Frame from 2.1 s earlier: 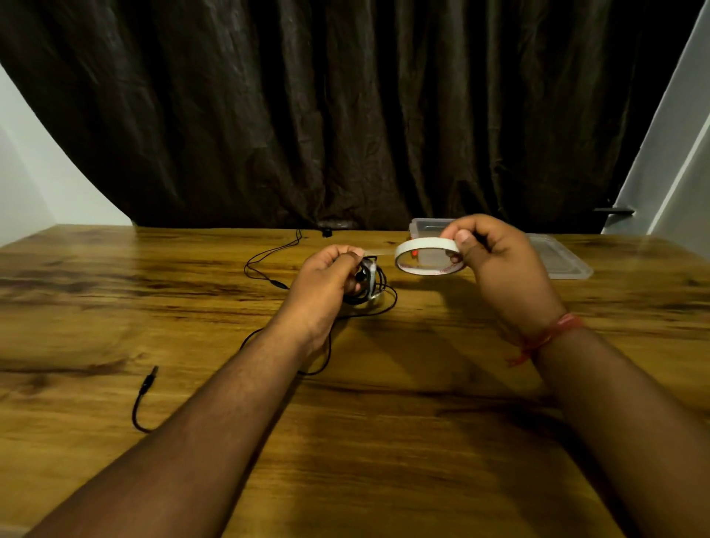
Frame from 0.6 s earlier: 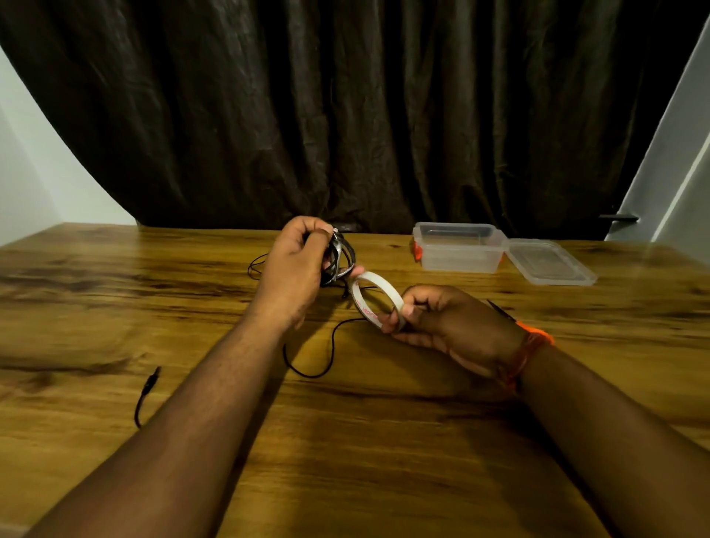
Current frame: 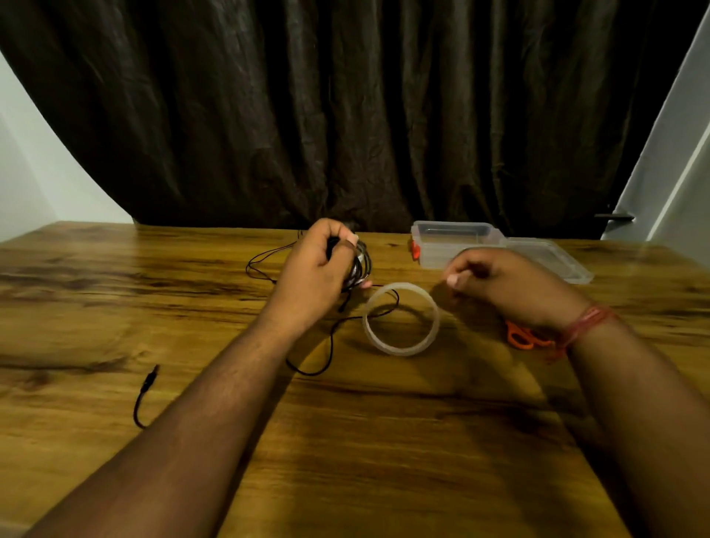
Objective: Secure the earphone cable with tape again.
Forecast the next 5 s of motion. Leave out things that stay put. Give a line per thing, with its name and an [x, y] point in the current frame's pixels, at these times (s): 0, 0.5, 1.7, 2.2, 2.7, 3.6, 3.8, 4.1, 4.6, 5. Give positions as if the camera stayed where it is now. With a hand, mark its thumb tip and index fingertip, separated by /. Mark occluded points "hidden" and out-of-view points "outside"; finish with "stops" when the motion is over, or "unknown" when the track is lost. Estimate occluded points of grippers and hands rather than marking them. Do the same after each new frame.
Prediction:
coiled black earphones: [355, 264] [362, 262] [368, 258] stops
roll of clear tape: [401, 319] [361, 317] [383, 302] [382, 307] stops
orange-handled scissors: [524, 333] [524, 333] [524, 333] [524, 333] [509, 329] [465, 306] [444, 294] [438, 298] [430, 307] [416, 309]
right hand: [448, 274]/[443, 277] [371, 318]/[369, 291] [371, 322]/[379, 313] unknown

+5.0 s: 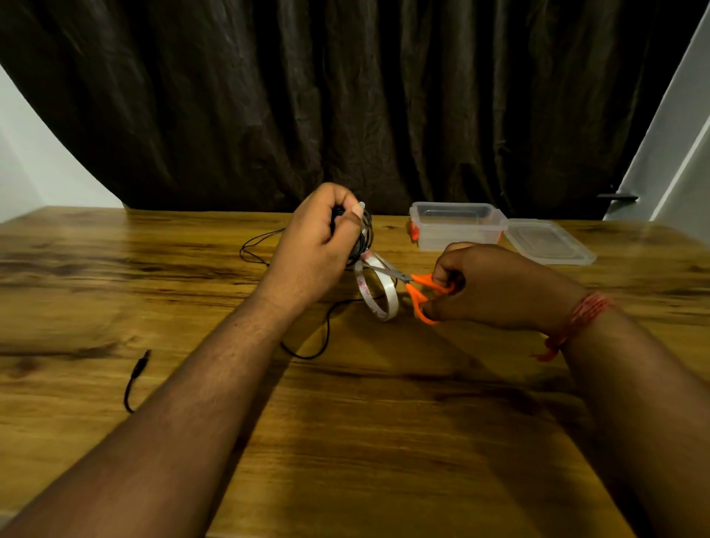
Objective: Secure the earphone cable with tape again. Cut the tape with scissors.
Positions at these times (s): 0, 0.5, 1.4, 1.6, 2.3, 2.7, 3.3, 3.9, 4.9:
coiled black earphones: [362, 234] [363, 235] [364, 234] [365, 235] [364, 233] [366, 241] [389, 274] [381, 272] [391, 277]
roll of clear tape: [376, 287] [375, 288] [375, 288] [375, 289] [373, 290] [439, 305] [466, 315] stops
orange-handled scissors: [415, 287] [417, 283] [518, 303] [533, 314] [543, 320] stops
left hand: [359, 203]/[363, 211] [357, 207]/[363, 212] [356, 206]/[361, 213] [358, 206]/[363, 213] [357, 205]/[362, 213] [359, 210]/[363, 218] [396, 241]/[398, 249] [376, 234]/[389, 245] [385, 251]/[394, 252]
right hand: [417, 310]/[435, 294] [422, 302]/[438, 291] [517, 309]/[541, 311] [533, 321]/[555, 321] [375, 293]/[372, 289] [439, 311]/[451, 309] [406, 252]/[401, 251] [423, 236]/[417, 238] [421, 243]/[417, 251]

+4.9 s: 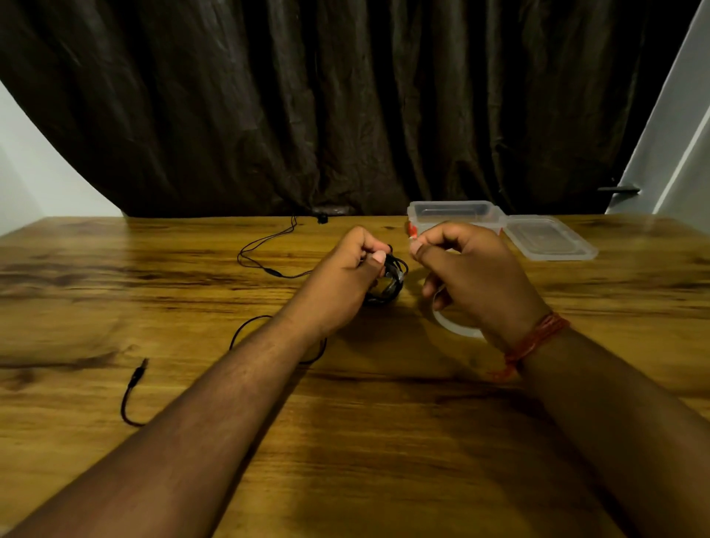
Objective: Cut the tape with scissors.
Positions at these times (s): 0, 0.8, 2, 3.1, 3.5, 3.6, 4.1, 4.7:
coiled black earphones: [387, 278] [396, 288] [403, 288] [408, 287] [401, 290] [400, 290] [394, 287] [383, 274]
left hand: [381, 252]/[390, 253] [402, 249]/[408, 261] [393, 251]/[406, 267] [401, 255]/[406, 267] [393, 250]/[401, 266] [390, 249]/[401, 263] [385, 244]/[389, 256] [377, 245]/[385, 229]
right hand: [417, 244]/[412, 252] [404, 261]/[429, 289] [419, 251]/[418, 246] [425, 233]/[425, 234] [400, 258]/[401, 256] [399, 263]/[400, 258] [402, 278]/[398, 270] [374, 290]/[373, 255]

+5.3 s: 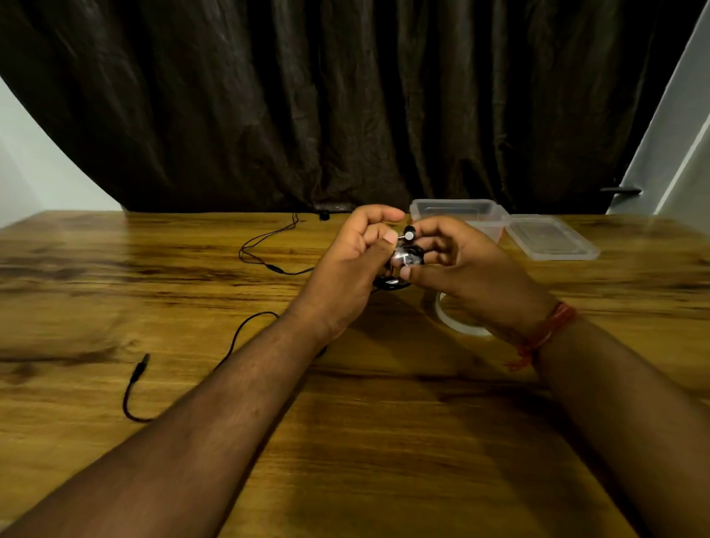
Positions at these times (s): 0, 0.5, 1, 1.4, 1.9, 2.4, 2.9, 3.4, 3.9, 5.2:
coiled black earphones: [401, 263] [407, 259] [409, 263] [413, 268] [417, 269] [414, 269] [404, 266] [399, 262] [395, 266] [392, 265]
left hand: [393, 233]/[406, 216] [393, 235]/[404, 217] [390, 237]/[405, 222] [398, 237]/[411, 226] [404, 241]/[415, 227] [393, 235]/[408, 228] [390, 229]/[404, 223] [392, 227]/[397, 209] [385, 230]/[394, 214] [374, 231]/[384, 215]
right hand: [403, 271]/[402, 235] [407, 256]/[396, 232] [412, 250]/[404, 231] [415, 253]/[403, 232] [418, 248]/[406, 232] [415, 248]/[399, 236] [410, 249]/[405, 219] [401, 251]/[407, 238] [398, 255]/[402, 251] [429, 232]/[414, 234]

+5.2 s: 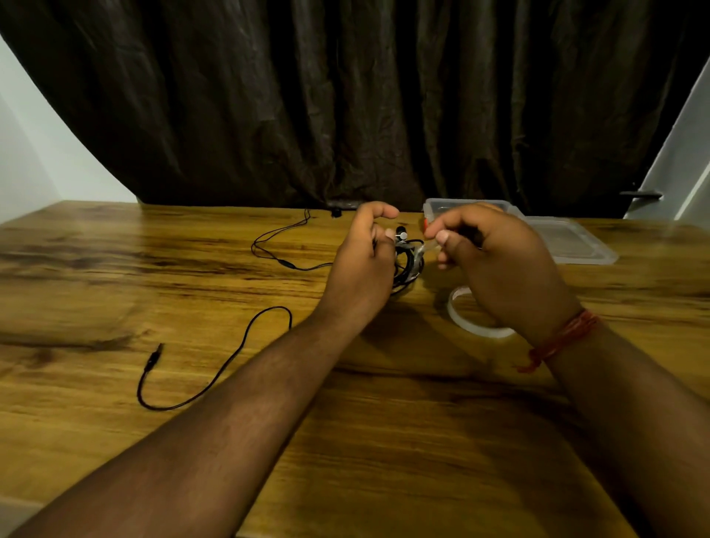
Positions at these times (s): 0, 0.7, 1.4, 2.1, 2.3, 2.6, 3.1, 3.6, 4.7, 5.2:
coiled black earphones: [406, 263] [413, 262] [418, 264] [409, 262] [417, 261] [417, 260] [403, 262] [401, 252] [390, 246] [404, 257]
left hand: [389, 228]/[399, 212] [398, 229]/[409, 210] [404, 231]/[415, 212] [393, 228]/[404, 210] [403, 227]/[414, 206] [403, 227]/[416, 205] [386, 227]/[398, 207] [387, 220]/[393, 211] [373, 219]/[373, 211] [400, 231]/[403, 222]
right hand: [445, 231]/[429, 232] [411, 269]/[412, 246] [430, 238]/[416, 234] [419, 250]/[414, 246] [418, 239]/[426, 245] [427, 249]/[424, 244] [419, 246]/[413, 246] [402, 263]/[415, 251] [405, 255]/[414, 244] [403, 267]/[398, 253]

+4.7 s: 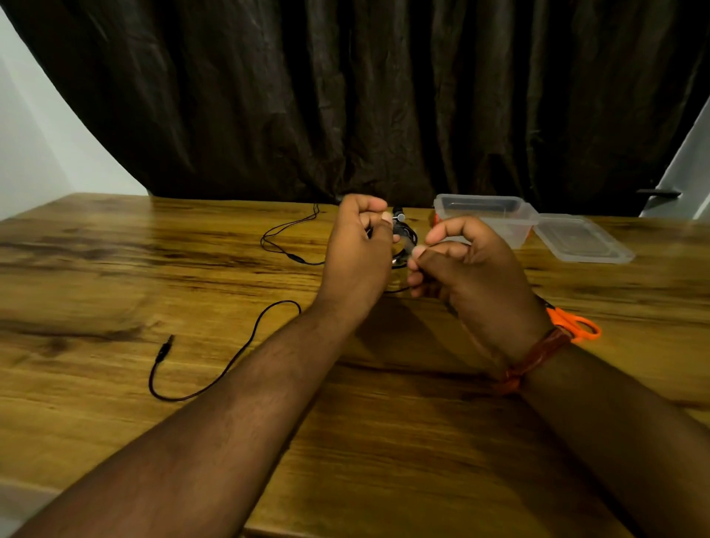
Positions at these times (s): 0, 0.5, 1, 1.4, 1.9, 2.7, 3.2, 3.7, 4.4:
coiled black earphones: [402, 242] [415, 253] [421, 261] [417, 265] [421, 272] [424, 273] [428, 270] [433, 270] [449, 295]
left hand: [384, 213]/[385, 206] [412, 227]/[415, 217] [416, 229]/[417, 224] [409, 233]/[413, 228] [411, 246]/[420, 239] [411, 237]/[417, 234] [411, 226]/[415, 225] [426, 228]/[430, 229] [453, 261]/[454, 261]
right hand: [417, 251]/[426, 240] [414, 263]/[410, 249] [413, 263]/[423, 264] [424, 265]/[421, 230] [435, 270]/[418, 235] [428, 271]/[413, 256] [427, 261]/[417, 245] [448, 245]/[421, 251] [445, 278]/[431, 273]

